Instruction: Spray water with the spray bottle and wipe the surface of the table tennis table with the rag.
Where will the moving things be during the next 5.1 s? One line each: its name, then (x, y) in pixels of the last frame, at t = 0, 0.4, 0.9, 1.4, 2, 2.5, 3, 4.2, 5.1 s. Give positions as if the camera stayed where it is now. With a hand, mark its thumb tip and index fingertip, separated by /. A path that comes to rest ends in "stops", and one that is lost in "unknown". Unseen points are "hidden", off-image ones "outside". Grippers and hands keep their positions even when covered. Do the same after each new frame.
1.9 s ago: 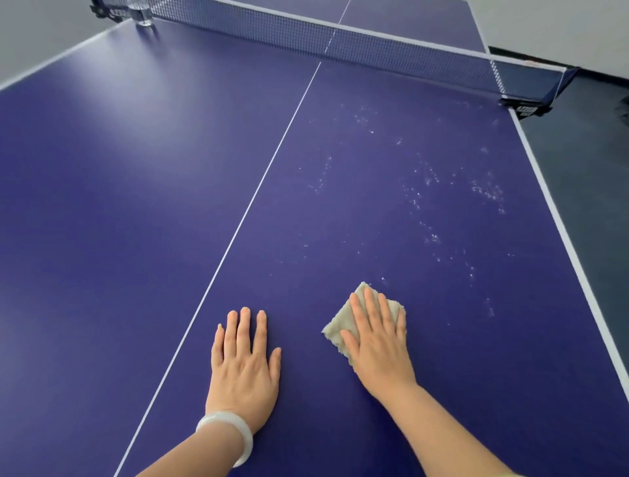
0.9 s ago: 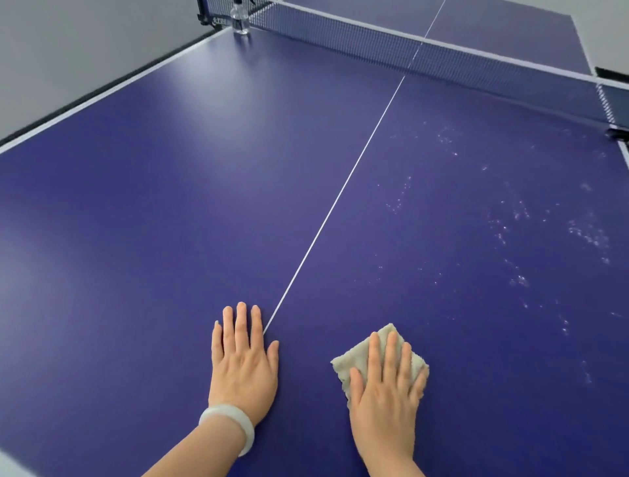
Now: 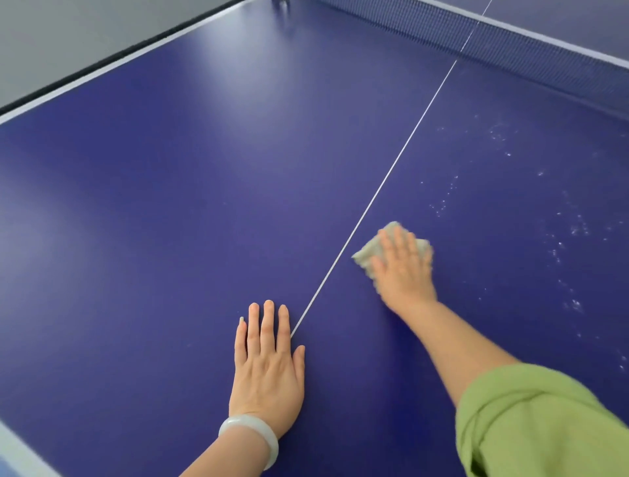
grey-green rag: (392, 254) (360, 309) (424, 354) (495, 428) outside outside outside outside outside
left hand: (296, 346)/(277, 316) (295, 346)/(275, 315) (296, 347)/(275, 314) (294, 345)/(274, 312) outside/(488, 451) outside outside outside outside
right hand: (383, 256)/(389, 233) (346, 317)/(357, 285) (412, 355)/(427, 326) (476, 423)/(498, 399) outside outside outside outside outside

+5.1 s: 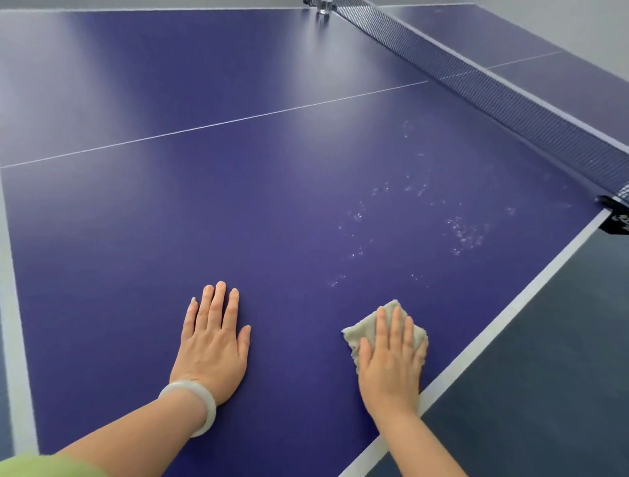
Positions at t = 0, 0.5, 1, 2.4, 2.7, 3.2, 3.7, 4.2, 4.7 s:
grey-green rag: (385, 336) (355, 318) (360, 292) (331, 294) (402, 281) (385, 305) (439, 291) (454, 277) (456, 248)
left hand: (243, 326)/(227, 297) (242, 325)/(227, 295) (243, 324)/(229, 300) (245, 329)/(230, 296) (243, 326)/(228, 295) (334, 283)/(308, 259) (335, 281)/(306, 268) stops
right hand: (369, 338)/(386, 314) (339, 323)/(354, 298) (345, 293)/(356, 273) (324, 308)/(316, 275) (387, 284)/(398, 264) (374, 311)/(375, 285) (428, 295)/(427, 275) (443, 280)/(446, 261) (444, 247)/(451, 234)

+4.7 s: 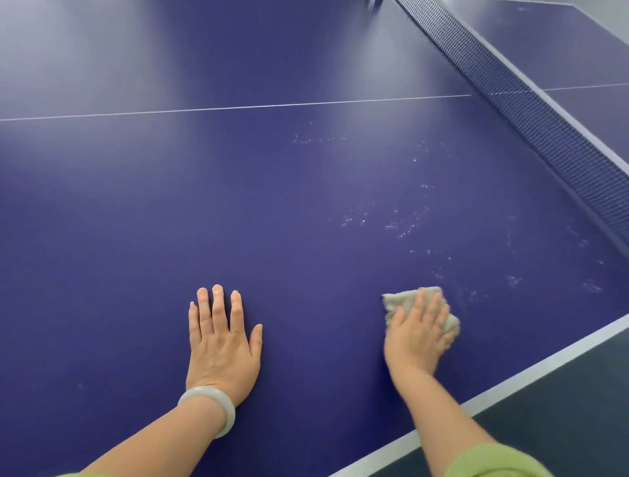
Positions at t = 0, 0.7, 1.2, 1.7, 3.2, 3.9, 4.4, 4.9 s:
grey-green rag: (421, 314) (374, 333) (430, 368) (411, 382) (523, 349) (450, 334) (475, 315) (472, 281)
left hand: (255, 325)/(229, 298) (256, 326)/(229, 298) (255, 326)/(229, 295) (349, 313)/(325, 282) (361, 319)/(326, 289) (358, 318)/(324, 296) (361, 311)/(324, 296) (360, 312)/(323, 297)
right hand: (405, 310)/(422, 295) (358, 337)/(374, 309) (412, 365)/(432, 344) (399, 388)/(400, 351) (506, 339)/(522, 323) (436, 335)/(439, 308) (458, 313)/(463, 292) (460, 280)/(458, 261)

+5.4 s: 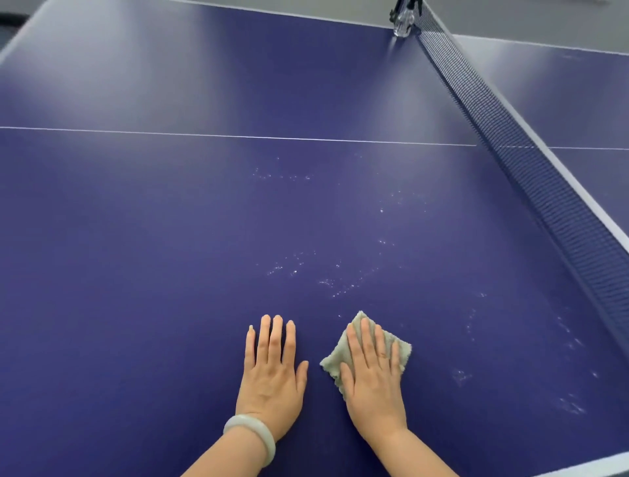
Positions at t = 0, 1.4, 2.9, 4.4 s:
grey-green rag: (366, 354) (360, 359) (573, 425) (600, 398)
left hand: (302, 364)/(285, 331) (301, 354)/(282, 330) (445, 355)/(411, 326) (445, 353)/(414, 322)
right hand: (349, 357)/(356, 330) (344, 364)/(347, 333) (555, 414)/(569, 397) (583, 393)/(583, 371)

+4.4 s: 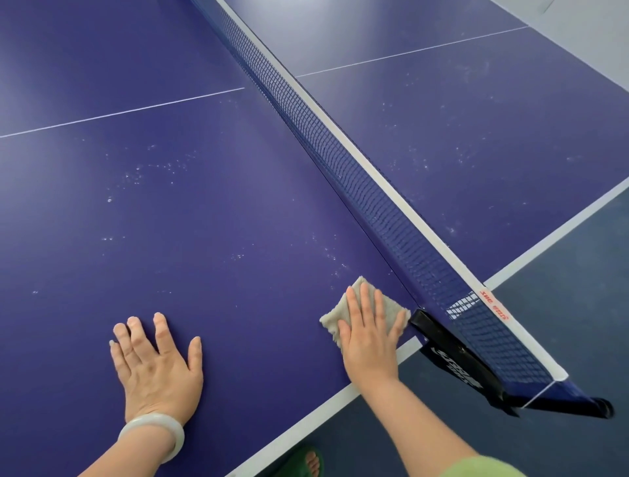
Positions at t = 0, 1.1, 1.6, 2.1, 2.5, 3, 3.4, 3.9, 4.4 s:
grey-green rag: (365, 316) (379, 283) (363, 266) (381, 282) (270, 249) (315, 273) (339, 258) (323, 254) (323, 239)
left hand: (191, 341)/(152, 321) (194, 340)/(153, 323) (193, 341)/(153, 325) (193, 342)/(154, 324) (193, 342)/(153, 324) (193, 341)/(157, 325) (194, 340)/(159, 324) (188, 336)/(158, 326) (231, 248)/(207, 233)
right hand: (345, 318)/(355, 294) (360, 280)/(371, 256) (348, 267)/(359, 243) (362, 284)/(373, 261) (256, 255)/(262, 227) (299, 274)/(313, 251) (322, 260)/(335, 239) (306, 259)/(318, 235) (309, 247)/(316, 223)

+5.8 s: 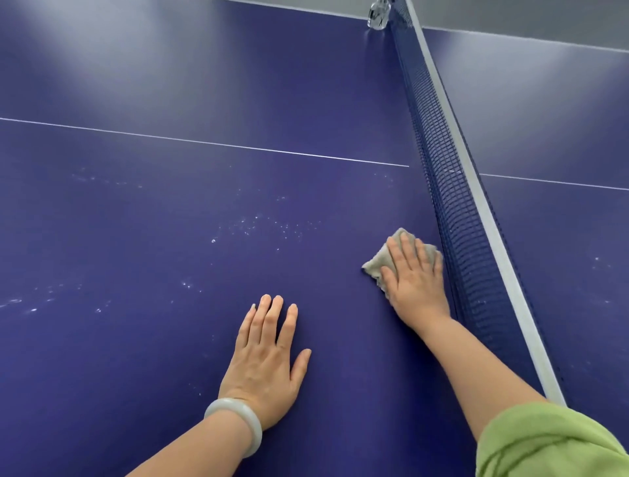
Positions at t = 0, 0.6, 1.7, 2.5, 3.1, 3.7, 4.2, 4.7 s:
grey-green rag: (403, 263) (410, 234) (297, 237) (361, 294) (231, 331) (213, 359) (232, 400) (217, 468)
left hand: (303, 351)/(287, 314) (303, 349)/(289, 311) (304, 348)/(289, 312) (226, 371)/(214, 329) (122, 417)/(116, 373) (124, 420)/(116, 373) (122, 421)/(115, 372) (115, 422)/(117, 375)
right hand: (387, 268)/(393, 239) (396, 234)/(403, 212) (280, 242)/(289, 213) (343, 296)/(362, 267) (206, 342)/(227, 298) (182, 378)/(206, 329) (199, 421)/(224, 367) outside/(223, 421)

